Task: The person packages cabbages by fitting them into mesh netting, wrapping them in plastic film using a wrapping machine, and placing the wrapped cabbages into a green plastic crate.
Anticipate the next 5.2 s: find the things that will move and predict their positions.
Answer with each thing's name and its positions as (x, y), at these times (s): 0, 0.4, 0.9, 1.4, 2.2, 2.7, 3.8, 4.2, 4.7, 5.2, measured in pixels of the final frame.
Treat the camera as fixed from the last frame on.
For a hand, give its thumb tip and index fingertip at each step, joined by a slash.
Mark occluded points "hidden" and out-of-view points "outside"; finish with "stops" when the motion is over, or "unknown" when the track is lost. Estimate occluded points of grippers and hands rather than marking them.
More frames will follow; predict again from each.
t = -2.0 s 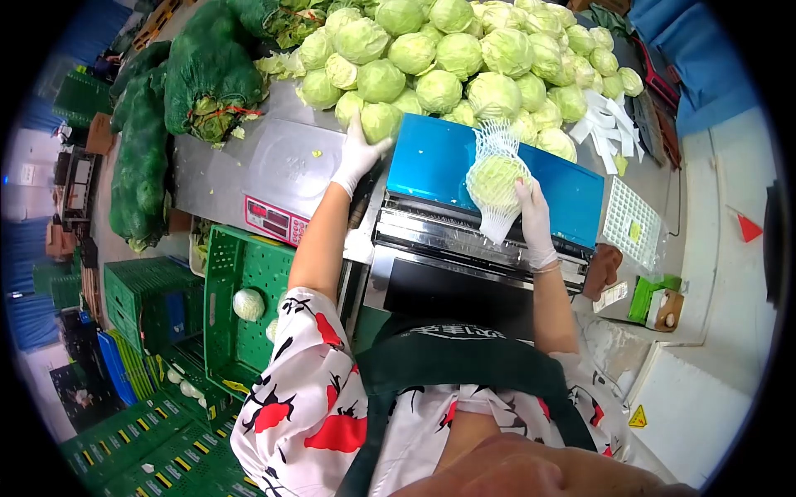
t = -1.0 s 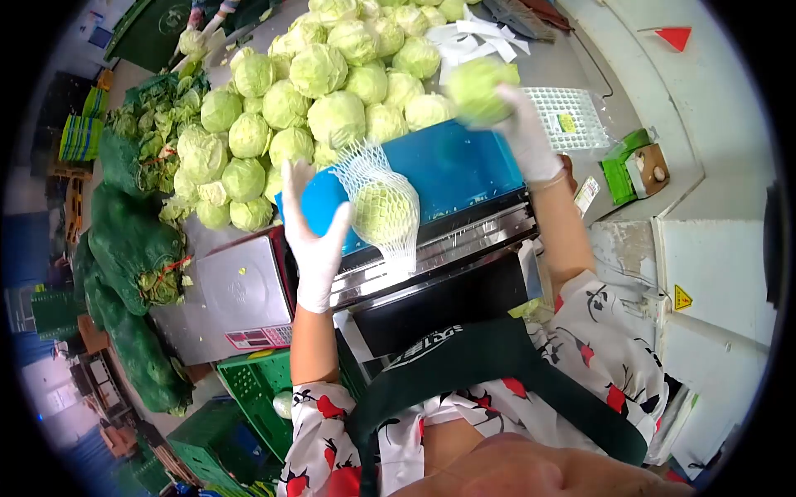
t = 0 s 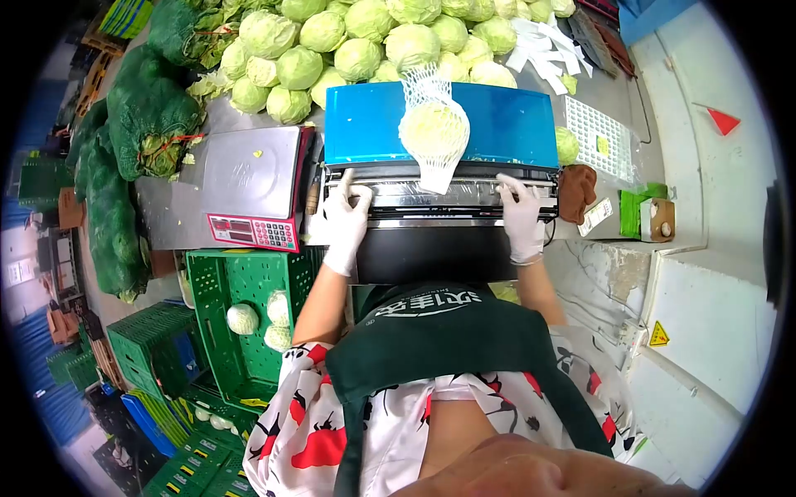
cabbage in white mesh net: (433, 130) (433, 130) (450, 228) (431, 266) (443, 309) (309, 284) hidden hidden (244, 273) (244, 273)
pale green cabbage: hidden hidden hidden hidden hidden hidden outside (312, 54) (234, 138) (234, 138)
white foam mesh sleeve: hidden hidden hidden hidden hidden hidden hidden (576, 126) (438, 188) (296, 251)
left hand: (367, 195)/(354, 176) (412, 168)/(380, 77) (441, 223)/(426, 208) (397, 282)/(403, 270) (405, 273)/(405, 255) (281, 272)/(304, 257) (434, 9)/outside (317, 67)/(285, 56) (289, 167)/(250, 140) (259, 216)/(277, 203)
right hand: (504, 191)/(505, 179) (501, 152)/(502, 92) (470, 219)/(462, 225) (473, 278)/(470, 274) (417, 283)/(403, 287) (507, 190)/(506, 177) (585, 47)/(590, 38) (614, 72)/(606, 63) (348, 147)/(345, 146) (315, 213)/(298, 213)

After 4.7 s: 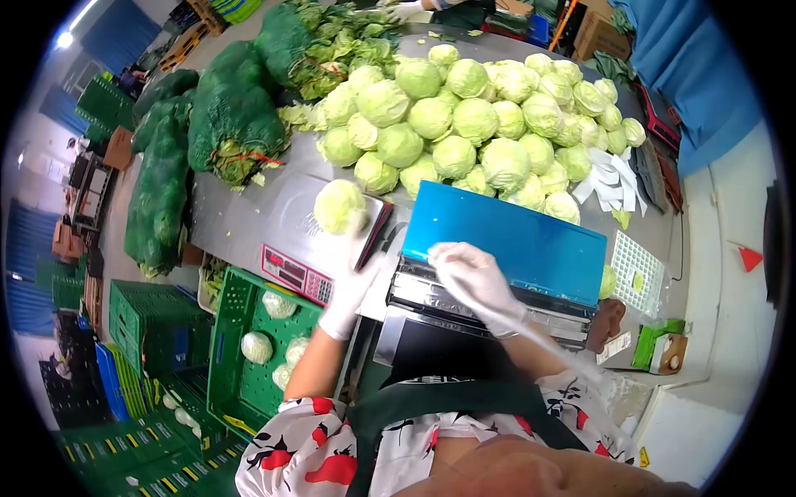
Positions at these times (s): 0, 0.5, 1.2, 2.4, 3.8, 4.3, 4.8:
pale green cabbage: (340, 206) (340, 206) (367, 179) (510, 252) (522, 248) (471, 370) (468, 381)
white foam mesh sleeve: (510, 321) (393, 325) (374, 173) (508, 244) (521, 247) (470, 367) (467, 378)
left hand: (380, 253)/(352, 212) (347, 294)/(367, 288) (340, 164)/(339, 169) (495, 211)/(507, 196) (516, 280)/(512, 223) (467, 363)/(464, 371) (421, 369)/(430, 358)
right hand: (447, 262)/(444, 259) (405, 314)/(387, 306) (393, 150)/(392, 171) (520, 260)/(534, 235) (527, 281)/(542, 235) (497, 371)/(481, 375) (519, 393)/(513, 397)

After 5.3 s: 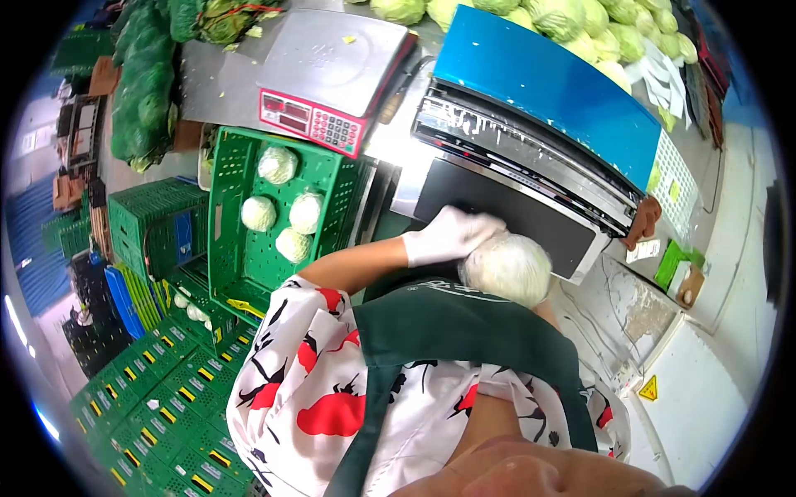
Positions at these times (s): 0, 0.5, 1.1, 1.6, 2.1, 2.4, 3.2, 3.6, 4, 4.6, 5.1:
pale green cabbage: (506, 270) (383, 203) (304, 169) stops
pale green cabbage: outside outside outside outside (338, 41) (344, 35) (323, 49) (323, 49) (323, 49) (338, 55) (412, 66)
white foam mesh sleeve: (506, 270) (383, 203) (304, 169) stops
white foam mesh sleeve: hidden hidden hidden hidden (666, 70) (711, 80) (396, 181) (525, 83) (401, 93) (337, 52) (415, 59)
left hand: (485, 235)/(489, 225) (357, 174)/(386, 171) (323, 27)/(293, 17) outside (357, 49)/(307, 33) (361, 55)/(309, 26) (471, 89)/(477, 66) (385, 85)/(400, 79) (380, 116)/(412, 115) (293, 64)/(315, 61) (379, 44)/(413, 29)
right hand: (490, 244)/(476, 237) (600, 174)/(609, 158) (664, 85)/(672, 93) (650, 66)/(654, 68) (679, 80)/(679, 74) unknown

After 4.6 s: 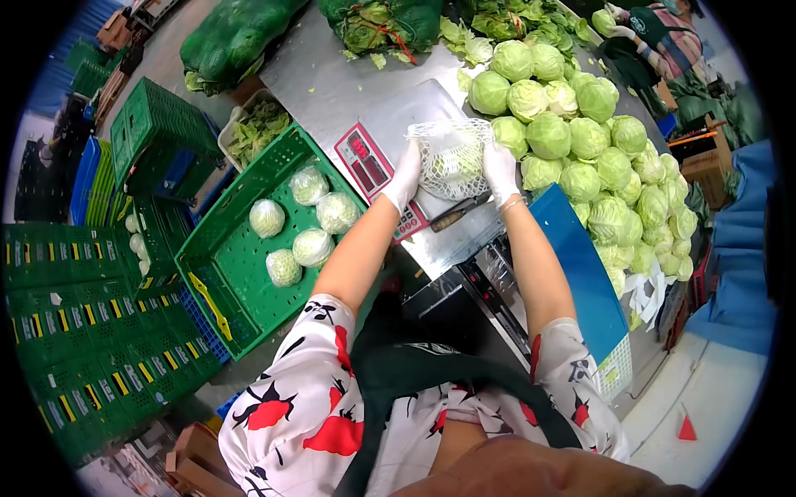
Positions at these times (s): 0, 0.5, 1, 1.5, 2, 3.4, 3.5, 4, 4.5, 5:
pale green cabbage: (453, 162) (514, 234) (588, 309) (592, 311) (592, 311) (469, 376) (458, 377) (475, 396) (327, 230) hidden
white foam mesh sleeve: (450, 155) (516, 226) (594, 301) (596, 307) (596, 307) (470, 376) (459, 378) (475, 396) (327, 230) hidden
left hand: (410, 135)/(424, 143) (504, 198)/(531, 204) (600, 280)/(610, 250) (507, 281)/(523, 253) (590, 348)/(627, 276) (444, 351)/(449, 348) (434, 361)/(433, 361) (521, 364)/(537, 345) (315, 216)/(339, 213) (515, 149)/(506, 112)
right hand: (489, 132)/(486, 145) (564, 204)/(547, 197) (590, 312)/(601, 308) (565, 365)/(579, 369) (606, 400)/(631, 380) (500, 405)/(490, 409) (479, 402)/(471, 406) (510, 369)/(510, 357) (611, 360)/(614, 352) (627, 294)/(623, 300)

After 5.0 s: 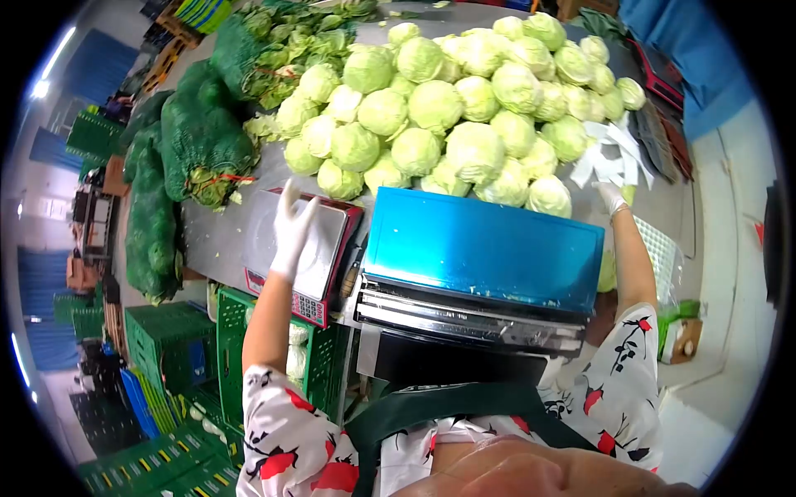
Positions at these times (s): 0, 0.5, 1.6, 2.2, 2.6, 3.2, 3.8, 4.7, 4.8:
green cabbage: (356, 147) (353, 145) (285, 234) (285, 234) (285, 234) (322, 283) (489, 275) (498, 304) (498, 304)
white foam mesh sleeve: hidden (597, 166) (432, 380) (324, 300) (311, 243) (332, 263) (489, 258) (495, 288) (495, 288)
left hand: (314, 204)/(288, 182) (370, 161)/(331, 131) (373, 360)/(366, 315) (295, 348)/(312, 330) (266, 264)/(267, 251) (291, 260)/(313, 243) (439, 222)/(453, 200) (399, 375)/(395, 275) (458, 323)/(447, 219)
right hand: (591, 179)/(594, 187) (594, 178)/(601, 181) (366, 315)/(369, 310) (349, 284)/(338, 282) (320, 214)/(327, 207) (331, 222)/(323, 230) (503, 284)/(526, 254) (571, 399)/(585, 363) (542, 330)/(572, 265)

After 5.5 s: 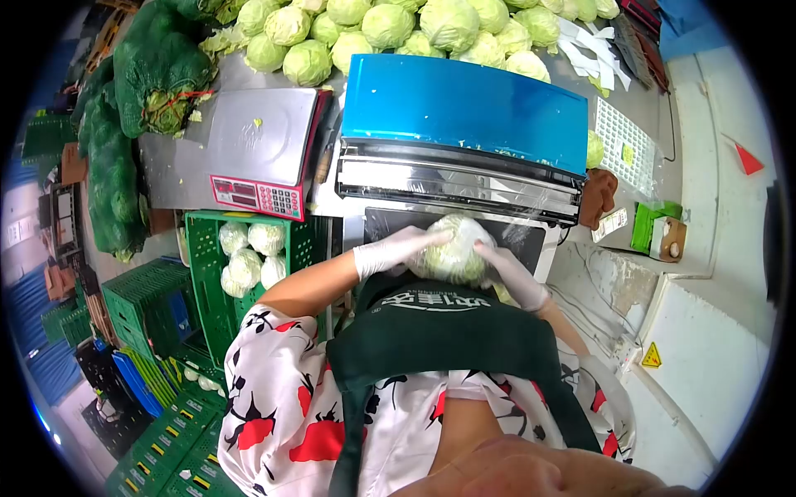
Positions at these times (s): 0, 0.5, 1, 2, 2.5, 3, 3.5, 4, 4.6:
small green cabbage: (595, 149) (595, 149) (595, 149) (595, 149) (595, 149) (595, 149) (589, 140) (621, 115) (528, 118)
green cabbage: (453, 250) (446, 250) (456, 287) (239, 310) stops
small pale cabbage: hidden hidden hidden hidden outside (332, 4) (471, 77) (458, 95) (460, 104)
white foam mesh sleeve: (455, 246) (445, 250) (455, 287) (239, 310) stops
left hand: (447, 236)/(448, 254) (388, 263)/(395, 248) (427, 280)/(434, 270) (204, 266)/(192, 274) outside outside (456, 124)/(448, 47) (462, 122)/(421, 75) (517, 201)/(510, 136)
right hand: (477, 250)/(464, 260) (500, 275)/(494, 274) (462, 286)/(456, 282) (558, 130)/(553, 118) (581, 70)/(588, 61) (625, 45)/(622, 40) (590, 146)/(611, 123) (609, 124)/(627, 104) (545, 123)/(552, 94)

